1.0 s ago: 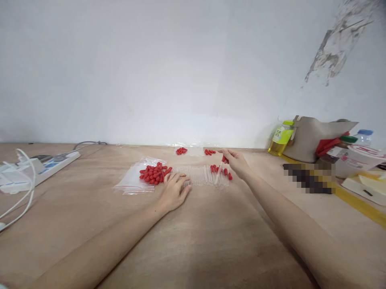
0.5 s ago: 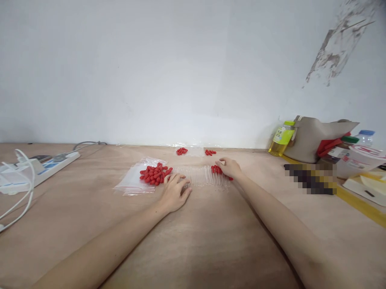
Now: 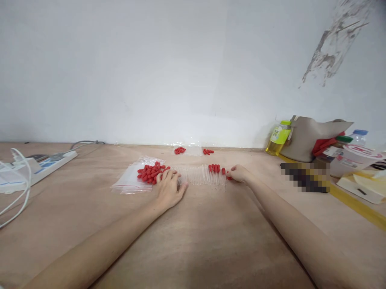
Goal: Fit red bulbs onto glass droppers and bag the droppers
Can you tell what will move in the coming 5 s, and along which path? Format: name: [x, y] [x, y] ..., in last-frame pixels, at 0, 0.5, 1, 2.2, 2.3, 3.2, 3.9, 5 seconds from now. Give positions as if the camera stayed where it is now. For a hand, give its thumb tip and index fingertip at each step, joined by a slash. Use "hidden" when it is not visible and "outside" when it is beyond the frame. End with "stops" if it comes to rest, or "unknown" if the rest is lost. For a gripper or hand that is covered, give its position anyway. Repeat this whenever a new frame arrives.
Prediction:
red rubber bulb: [229, 177] [224, 170] [211, 177] [203, 185] [202, 186] [203, 188] [234, 159] [226, 170]
clear glass dropper tube: hidden [187, 169] [191, 166] [193, 186] [193, 186] [195, 188] [230, 166] [227, 178]
left hand: [186, 183]/[182, 177] [188, 174]/[185, 173] [188, 168]/[185, 170] [183, 186]/[192, 185] [183, 186]/[192, 186] [190, 188]/[194, 189] [187, 183]/[190, 181] [186, 184]/[182, 186]
right hand: [227, 176]/[230, 176] [218, 168]/[218, 167] [209, 178]/[209, 177] [203, 186]/[199, 187] [203, 186]/[199, 187] [200, 190]/[199, 190] [226, 157]/[226, 158] [226, 176]/[228, 179]

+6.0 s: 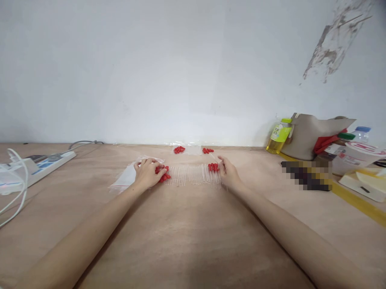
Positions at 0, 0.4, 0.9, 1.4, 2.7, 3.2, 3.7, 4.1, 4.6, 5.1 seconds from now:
red rubber bulb: [159, 169] [165, 163] [185, 181] [190, 183] [189, 189] [191, 190] [227, 164] [226, 168] [226, 167] hidden
clear glass dropper tube: hidden [211, 180] [202, 180] [200, 183] [198, 189] [198, 189] [231, 172] [228, 176] hidden hidden
left hand: [165, 169]/[162, 170] [164, 164]/[162, 167] [188, 180]/[190, 177] [193, 188]/[187, 188] [194, 191]/[195, 193] [193, 192]/[198, 190] [181, 181]/[182, 172] [181, 182]/[182, 175] [180, 180]/[179, 173] [173, 174]/[170, 169]
right hand: [220, 165]/[217, 159] [213, 176]/[208, 172] [209, 183]/[204, 182] [207, 185]/[205, 186] [207, 189]/[204, 192] [201, 191]/[201, 194] [230, 168]/[235, 176] [225, 172]/[232, 179] [224, 175]/[225, 178] [223, 169]/[226, 175]

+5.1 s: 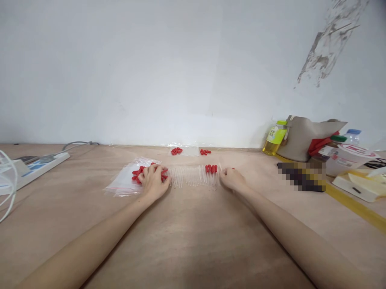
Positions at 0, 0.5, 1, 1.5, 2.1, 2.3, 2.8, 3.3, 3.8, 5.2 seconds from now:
red rubber bulb: [164, 173] [166, 172] [183, 181] [185, 183] [187, 190] [186, 192] [188, 187] [224, 169] [220, 169] [220, 169]
clear glass dropper tube: hidden [204, 174] [198, 180] [195, 185] [196, 190] [196, 192] [198, 188] [226, 177] [221, 178] hidden
left hand: [170, 176]/[167, 171] [169, 173]/[170, 171] [185, 184]/[180, 183] [185, 184]/[185, 178] [189, 192]/[192, 193] [190, 193]/[192, 195] [189, 192]/[192, 184] [184, 190]/[188, 184] [184, 191]/[188, 187] [174, 164]/[173, 163]
right hand: [221, 171]/[223, 177] [211, 179]/[205, 176] [206, 183]/[202, 184] [203, 186]/[200, 188] [205, 190]/[200, 192] [203, 191]/[201, 195] [204, 188]/[206, 193] [227, 173]/[230, 181] [223, 172]/[228, 181] [206, 185]/[202, 184]

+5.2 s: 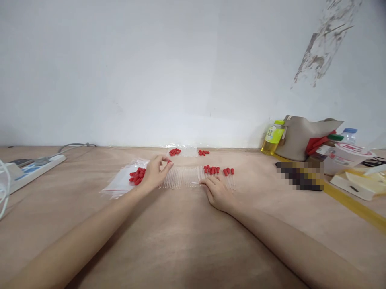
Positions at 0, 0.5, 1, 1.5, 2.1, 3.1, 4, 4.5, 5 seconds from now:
red rubber bulb: [169, 162] [180, 186] [183, 184] [183, 187] [183, 195] [226, 172] [220, 170] hidden hidden
clear glass dropper tube: [198, 183] [195, 186] [194, 186] [193, 188] [193, 194] [224, 179] [221, 180] hidden hidden
left hand: [172, 165]/[170, 165] [185, 188]/[182, 187] [186, 188]/[187, 184] [187, 190]/[188, 192] [188, 197]/[189, 199] [187, 198]/[185, 200] stops
right hand: [204, 186]/[200, 185] [202, 189]/[200, 190] [201, 190]/[198, 190] [200, 190]/[196, 191] [199, 193]/[199, 199] [225, 175]/[228, 181] [219, 174]/[220, 175] [216, 177]/[218, 181] [226, 164]/[229, 171]

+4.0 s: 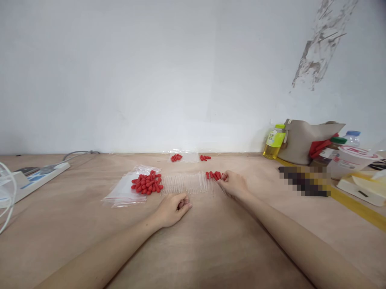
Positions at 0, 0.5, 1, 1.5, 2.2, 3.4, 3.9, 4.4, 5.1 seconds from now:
red rubber bulb: hidden hidden hidden [160, 183] [184, 188] [186, 195] [187, 199] [187, 200] [188, 203]
clear glass dropper tube: hidden hidden hidden [196, 210] [195, 208] [198, 195] [196, 200] [197, 200] [197, 203]
left hand: [190, 204]/[187, 207] [190, 205]/[187, 208] [191, 205]/[187, 208] [167, 185]/[164, 184] [184, 190]/[184, 189] [189, 199]/[191, 196] [190, 201]/[192, 202] [189, 201]/[192, 202] [191, 205]/[192, 207]
right hand: [222, 180]/[223, 180] [218, 183]/[221, 187] [228, 169]/[231, 176] [208, 205]/[211, 209] [202, 208]/[204, 209] [205, 198]/[203, 200] [204, 201]/[200, 203] stops

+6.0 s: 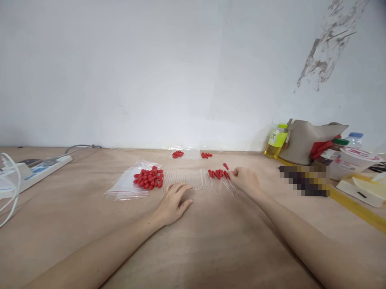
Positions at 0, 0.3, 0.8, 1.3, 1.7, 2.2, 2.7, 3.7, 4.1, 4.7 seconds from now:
red rubber bulb: hidden hidden hidden hidden hidden hidden hidden hidden [151, 163] [180, 190]
left hand: [189, 200]/[194, 189] [190, 201]/[195, 191] [190, 201]/[194, 195] [190, 202]/[194, 198] [190, 202]/[193, 201] [191, 202]/[193, 202] [191, 202]/[193, 201] [155, 166]/[150, 167] [155, 162]/[152, 163] [184, 192]/[180, 190]
right hand: [229, 173]/[232, 181] [230, 175]/[235, 184] [221, 180]/[226, 189] [215, 179]/[221, 185] [215, 178]/[221, 187] [223, 176]/[227, 184] [216, 178]/[218, 182] [212, 194]/[204, 190] [211, 193]/[206, 194] [208, 194]/[203, 193]

